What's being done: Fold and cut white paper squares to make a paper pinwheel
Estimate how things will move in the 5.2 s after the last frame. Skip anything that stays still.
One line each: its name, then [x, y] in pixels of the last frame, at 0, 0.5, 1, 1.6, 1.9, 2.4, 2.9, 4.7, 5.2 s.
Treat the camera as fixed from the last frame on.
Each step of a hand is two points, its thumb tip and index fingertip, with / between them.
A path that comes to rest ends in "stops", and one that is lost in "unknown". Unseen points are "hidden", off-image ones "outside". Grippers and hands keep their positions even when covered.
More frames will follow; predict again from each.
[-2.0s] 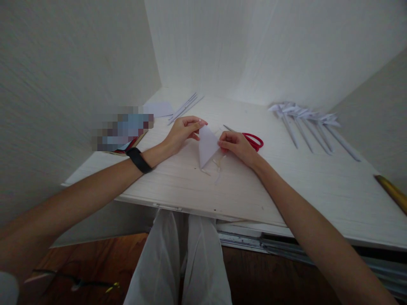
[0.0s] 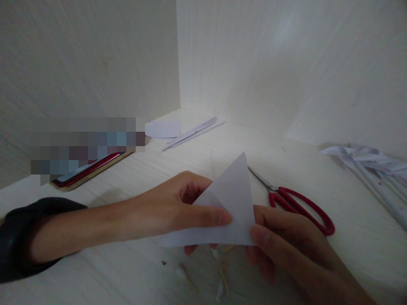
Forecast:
white folded paper triangle: [224, 212] [226, 209] [244, 201] [239, 202] [238, 204] [236, 214] [241, 213] [239, 216] [236, 219]
left hand: [239, 221]/[243, 231] [241, 221]/[243, 236] [234, 210]/[228, 237] [214, 223]/[209, 243] [206, 232]/[192, 244] [202, 224]/[206, 228] [204, 222]/[213, 224] [225, 209]/[222, 210] [228, 205]/[220, 211]
right hand: [247, 222]/[255, 263] [242, 221]/[249, 264] [257, 218]/[260, 249] [253, 223]/[258, 253] [253, 225]/[254, 252] [250, 233]/[274, 278] [249, 229]/[263, 273] [249, 233]/[261, 276] [245, 235]/[258, 274]

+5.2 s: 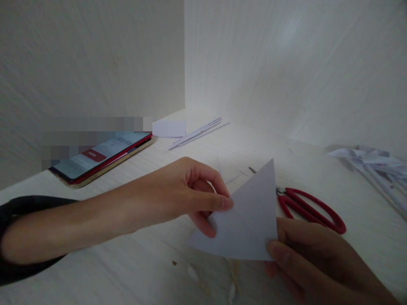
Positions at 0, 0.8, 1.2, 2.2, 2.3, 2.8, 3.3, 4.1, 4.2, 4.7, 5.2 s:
white folded paper triangle: [247, 221] [248, 208] [263, 181] [237, 205] [237, 201] [236, 199] [242, 219] [258, 225] [260, 221] [254, 209] [259, 201]
left hand: [240, 206]/[232, 213] [243, 205]/[239, 214] [236, 189]/[234, 205] [238, 200]/[248, 157] [236, 197]/[241, 150] [232, 198]/[237, 163] [241, 217]/[255, 212] [249, 222]/[262, 216] [249, 218]/[253, 218] [250, 205]/[247, 216] [242, 197]/[245, 208]
right hand: [256, 237]/[270, 277] [266, 217]/[266, 254] [270, 200]/[283, 248] [255, 206]/[262, 222] [262, 200]/[261, 218] [257, 209]/[270, 230] [259, 229]/[270, 246] [273, 230]/[272, 218] [272, 227]/[280, 207] [267, 218]/[274, 204] [268, 219]/[282, 189]

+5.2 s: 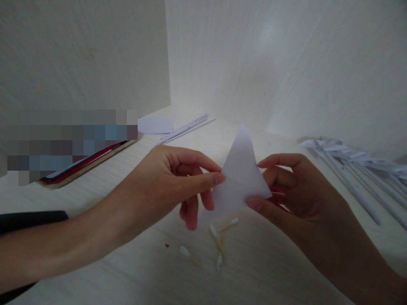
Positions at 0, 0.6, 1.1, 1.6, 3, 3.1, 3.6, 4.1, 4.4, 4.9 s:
white folded paper triangle: [239, 181] [255, 178] [260, 186] [242, 194] [224, 186] [222, 187] [220, 190] [217, 200] [213, 204] [217, 208]
left hand: [225, 179]/[228, 187] [228, 188]/[231, 190] [231, 193]/[235, 189] [230, 188]/[235, 176] [219, 182]/[224, 176] [219, 180]/[222, 174] [222, 177]/[219, 178] [222, 184]/[216, 188] [223, 190]/[217, 193] [224, 205]/[221, 208]
right hand: [247, 195]/[258, 170] [244, 189]/[250, 196] [238, 193]/[235, 199] [232, 197]/[222, 181] [245, 186]/[253, 197] [244, 188]/[254, 200] [238, 195]/[245, 205] [240, 197]/[242, 207] [239, 202]/[240, 212] [238, 209]/[238, 215]

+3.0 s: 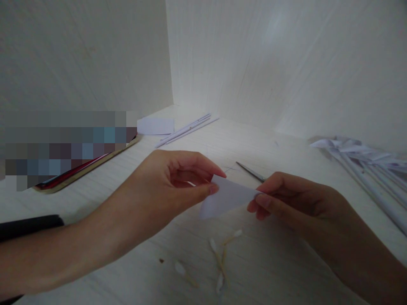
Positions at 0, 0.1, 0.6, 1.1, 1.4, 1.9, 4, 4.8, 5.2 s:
white folded paper triangle: [226, 196] [224, 196] [221, 200] [217, 210] [213, 215] [217, 220] [233, 229] [231, 231] [227, 228]
left hand: [220, 190]/[225, 184] [220, 188]/[224, 181] [223, 185]/[219, 186] [223, 193]/[217, 198] [224, 199]/[218, 203] [225, 217]/[222, 221] [241, 220]/[227, 218] [236, 219]/[225, 217] [233, 208]/[223, 208]
right hand: [250, 196]/[259, 209] [249, 198]/[260, 212] [242, 206]/[249, 217] [244, 207]/[246, 219] [243, 212]/[243, 224] [242, 220]/[241, 229] [234, 221]/[249, 244] unknown

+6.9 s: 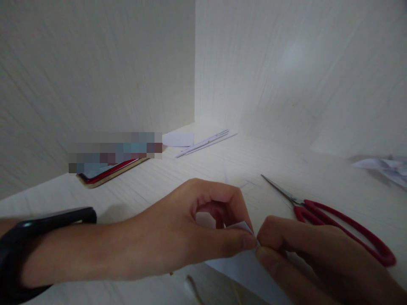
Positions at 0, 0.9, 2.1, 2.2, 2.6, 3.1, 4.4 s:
white folded paper triangle: [243, 263] [258, 254] [269, 249] [268, 248] [271, 244] [269, 247] [248, 199]
left hand: [267, 252]/[247, 245] [256, 231]/[243, 231] [242, 214]/[235, 220] [240, 213]/[235, 219] [234, 215]/[228, 218] [240, 222]/[229, 219] [234, 206]/[234, 182]
right hand: [248, 258]/[269, 289] [270, 240]/[298, 289] [274, 228]/[283, 262] [273, 227]/[285, 264] [281, 226]/[299, 268] [275, 229]/[296, 271] [265, 242]/[239, 227]

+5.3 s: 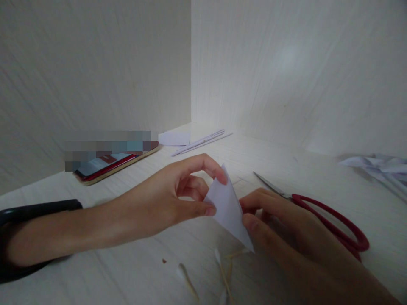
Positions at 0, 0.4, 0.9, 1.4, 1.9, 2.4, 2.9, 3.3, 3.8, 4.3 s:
white folded paper triangle: [228, 208] [230, 210] [236, 205] [233, 209] [228, 216] [227, 219] [225, 222] stops
left hand: [220, 209]/[220, 187] [224, 215]/[211, 190] [220, 204]/[207, 191] [223, 207]/[217, 192] [221, 216]/[203, 206] [219, 210]/[204, 202] [224, 206]/[206, 200] [226, 199]/[215, 193] [226, 192]/[220, 187] [228, 186]/[224, 187]
right hand: [243, 211]/[239, 219] [241, 219]/[254, 251] [250, 215]/[260, 246] [247, 221]/[259, 252] [243, 228]/[258, 260] [246, 230]/[261, 263] [246, 236]/[262, 264] [245, 234]/[260, 268] [243, 234]/[260, 267] [243, 235]/[255, 269]

